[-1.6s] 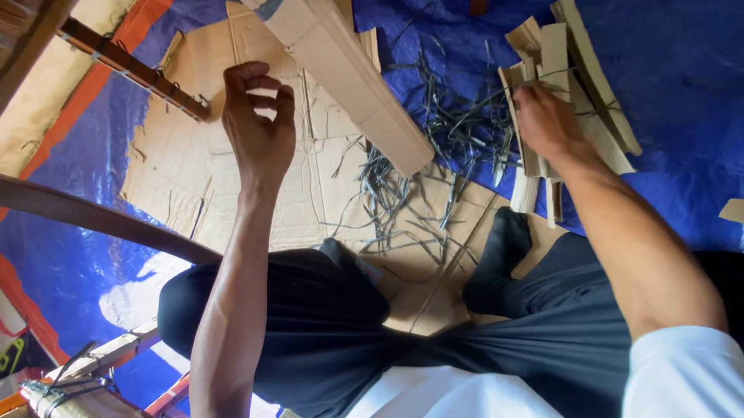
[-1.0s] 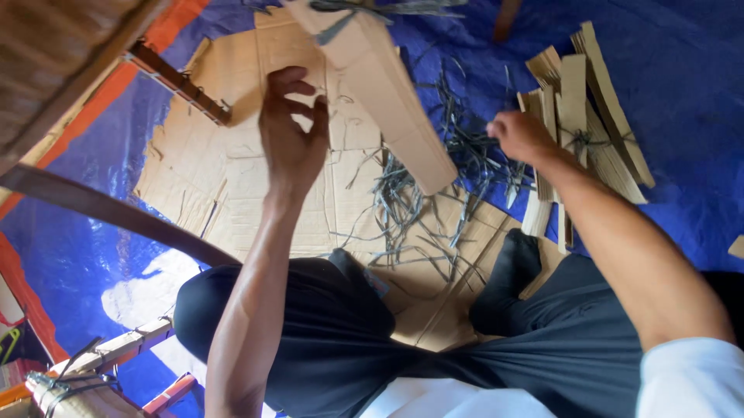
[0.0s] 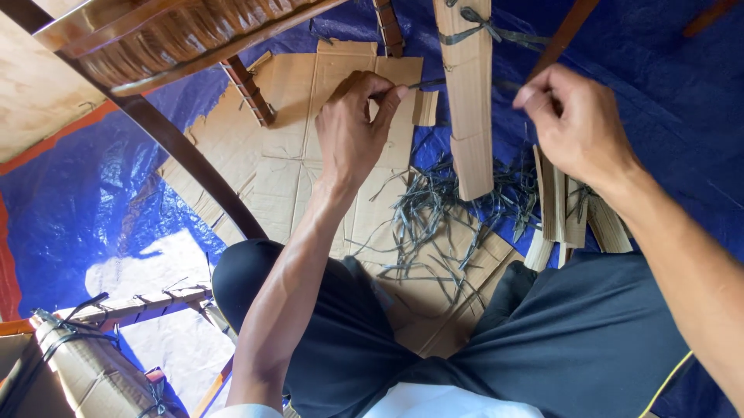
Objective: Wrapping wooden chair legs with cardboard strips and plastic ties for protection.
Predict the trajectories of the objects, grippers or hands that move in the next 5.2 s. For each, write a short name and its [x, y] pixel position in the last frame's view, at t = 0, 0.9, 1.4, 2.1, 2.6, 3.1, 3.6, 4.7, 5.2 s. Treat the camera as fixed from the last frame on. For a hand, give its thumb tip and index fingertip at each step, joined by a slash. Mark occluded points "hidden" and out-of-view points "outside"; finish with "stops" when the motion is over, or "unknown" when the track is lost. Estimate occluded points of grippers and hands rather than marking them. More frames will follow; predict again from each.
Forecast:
dark plastic tie: [494, 84] [493, 74] [513, 55] [485, 95] [488, 90] [483, 80] [474, 77] [499, 75] [492, 65]
left hand: [404, 91]/[389, 95] [470, 98]/[482, 78] [476, 119]/[467, 103] [461, 64]/[465, 50] [475, 75]/[471, 109] [466, 92]/[466, 87] [436, 74]/[443, 74] [497, 82]/[503, 65] [477, 81]/[479, 61]
right hand: [521, 99]/[520, 104] [528, 64]/[509, 64] [503, 70]/[503, 66] [485, 93]/[478, 91] [488, 79]/[498, 84] [509, 63]/[516, 72] [517, 56]/[506, 65] [494, 74]/[495, 67] [495, 57]/[493, 63]

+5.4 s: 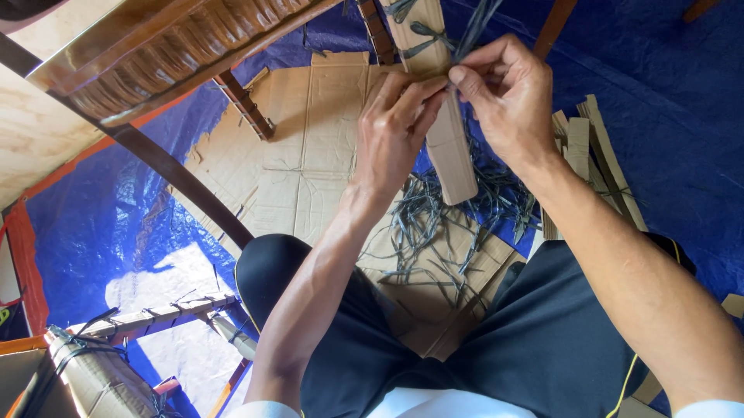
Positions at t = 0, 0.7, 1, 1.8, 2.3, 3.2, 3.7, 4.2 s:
dark plastic tie: [453, 72] [452, 74] [452, 76] [441, 87] [446, 89] [441, 76] [441, 92] [450, 90]
left hand: [442, 96]/[439, 79] [445, 98]/[441, 81] [445, 100]/[441, 82] [434, 102]/[417, 75] [452, 110]/[441, 91] [439, 113]/[434, 95] [435, 118]/[425, 97] [383, 91]/[366, 82]
right hand: [451, 70]/[462, 69] [452, 75]/[463, 68] [457, 82]/[458, 76] [458, 91]/[455, 91] [457, 94]/[452, 95] [443, 80]/[448, 75] [484, 44]/[485, 43] [552, 165]/[555, 161]

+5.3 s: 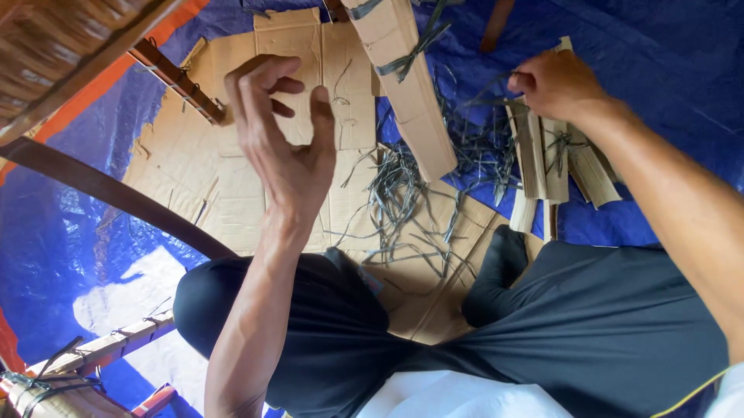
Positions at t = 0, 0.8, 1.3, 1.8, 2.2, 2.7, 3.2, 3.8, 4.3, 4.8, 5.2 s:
dark plastic tie: [494, 91] [424, 95] [420, 132] [415, 147] [417, 140] [422, 116] [406, 105] [409, 100] [419, 98] [423, 91] [410, 115]
left hand: [313, 91]/[292, 68] [364, 107]/[361, 104] [369, 160]/[361, 158] [430, 153]/[417, 144] [390, 127]/[398, 118] [401, 115]/[412, 121] [384, 131]/[387, 122] [371, 126]/[372, 124] [396, 124]/[396, 119] [420, 107]/[410, 101] [391, 112]/[384, 109]
right hand: [513, 82]/[521, 87] [432, 88]/[428, 79] [439, 123]/[424, 112] [424, 141]/[408, 134] [427, 138]/[415, 135] [420, 123]/[431, 113] [439, 64]/[437, 70] [421, 88]/[414, 94] [422, 96]/[422, 95] [421, 103]/[417, 104] [418, 101]/[416, 102]

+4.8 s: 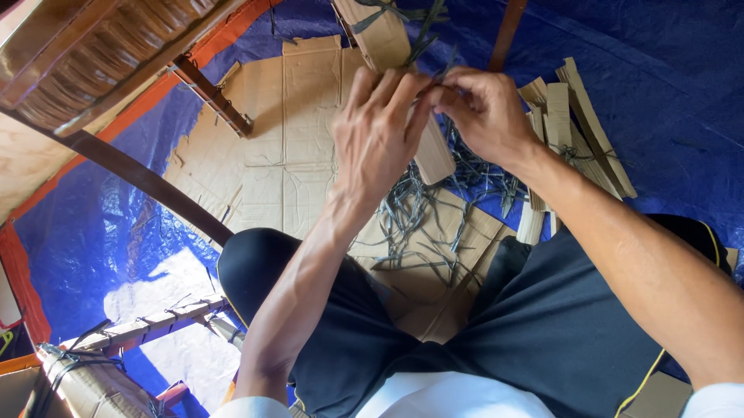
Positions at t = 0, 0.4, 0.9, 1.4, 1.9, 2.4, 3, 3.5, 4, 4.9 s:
dark plastic tie: [437, 81] [425, 103] [428, 109] [424, 102] [417, 97] [415, 109] stops
dark plastic tie: hidden hidden hidden hidden hidden hidden hidden [412, 224] [406, 190] [428, 196]
left hand: [433, 93]/[424, 87] [407, 99]/[402, 96] [418, 109]/[413, 105] [409, 101]/[415, 83] [394, 97]/[389, 93] [359, 121]/[354, 103] [354, 199]/[348, 181] [416, 232]/[394, 218] [412, 173]/[418, 187] [393, 185]/[408, 179]
right hand: [435, 96]/[431, 97] [433, 94]/[431, 95] [436, 96]/[438, 92] [426, 99]/[431, 95] [438, 100]/[438, 92] [607, 138]/[615, 133] [569, 136]/[578, 137] [473, 201]/[491, 175] [486, 194]/[495, 184] [500, 214]/[501, 220]

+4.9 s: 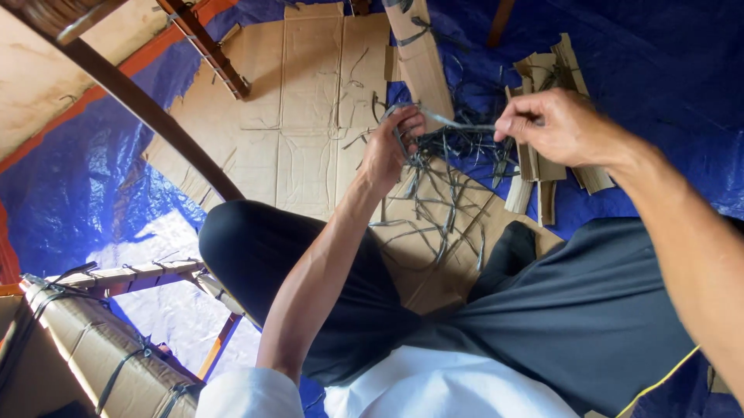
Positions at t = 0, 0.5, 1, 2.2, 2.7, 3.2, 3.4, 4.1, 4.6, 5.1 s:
dark plastic tie: [432, 118] [388, 112] [385, 103] [443, 50] [448, 67] [422, 85] [445, 73] [429, 70] [440, 62] [435, 50]
left hand: [398, 112]/[413, 109] [367, 104]/[385, 84] [402, 101]/[417, 94] [393, 58]/[395, 53] [400, 76]/[392, 87] [430, 90]/[424, 84] [451, 84]/[445, 77] [417, 56]/[417, 66] [423, 64]/[429, 77] [391, 46]/[404, 61]
right hand: [501, 127]/[501, 137] [469, 109]/[466, 118] [414, 119]/[413, 100] [451, 56]/[450, 59] [462, 53]/[458, 54] [441, 64]/[437, 61] [445, 68]/[429, 54] [439, 67]/[437, 60] [456, 46]/[460, 46] [472, 18]/[471, 24]

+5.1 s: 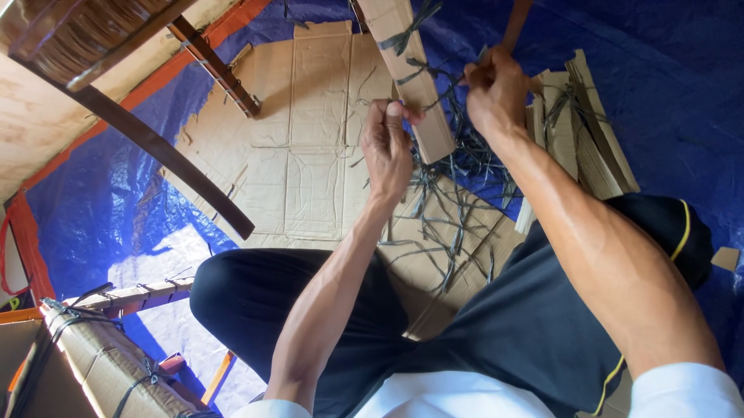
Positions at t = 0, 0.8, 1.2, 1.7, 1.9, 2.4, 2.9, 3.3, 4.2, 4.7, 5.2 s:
dark plastic tie: [437, 101] [438, 103] [442, 107] [429, 106] [433, 105] [439, 103] [430, 101] [431, 102] [405, 109] stops
dark plastic tie: hidden hidden hidden hidden hidden hidden hidden hidden [382, 166] [378, 165] [338, 123]
left hand: [392, 105]/[405, 117] [405, 111]/[414, 120] [438, 99]/[436, 91] [413, 105]/[415, 93] [430, 108]/[429, 97] [430, 115]/[425, 93] [414, 105]/[411, 93] [405, 107]/[399, 96] [382, 176]/[381, 173] [379, 178]/[377, 173] [340, 132]/[335, 125]
right hand: [475, 65]/[474, 71] [449, 92]/[444, 94] [435, 115]/[435, 108] [434, 107]/[433, 102] [438, 110]/[438, 105] [438, 105]/[444, 96] [448, 99]/[447, 97] [461, 103]/[457, 101] [508, 149]/[511, 134] [500, 146]/[502, 134] [487, 135]/[493, 135]

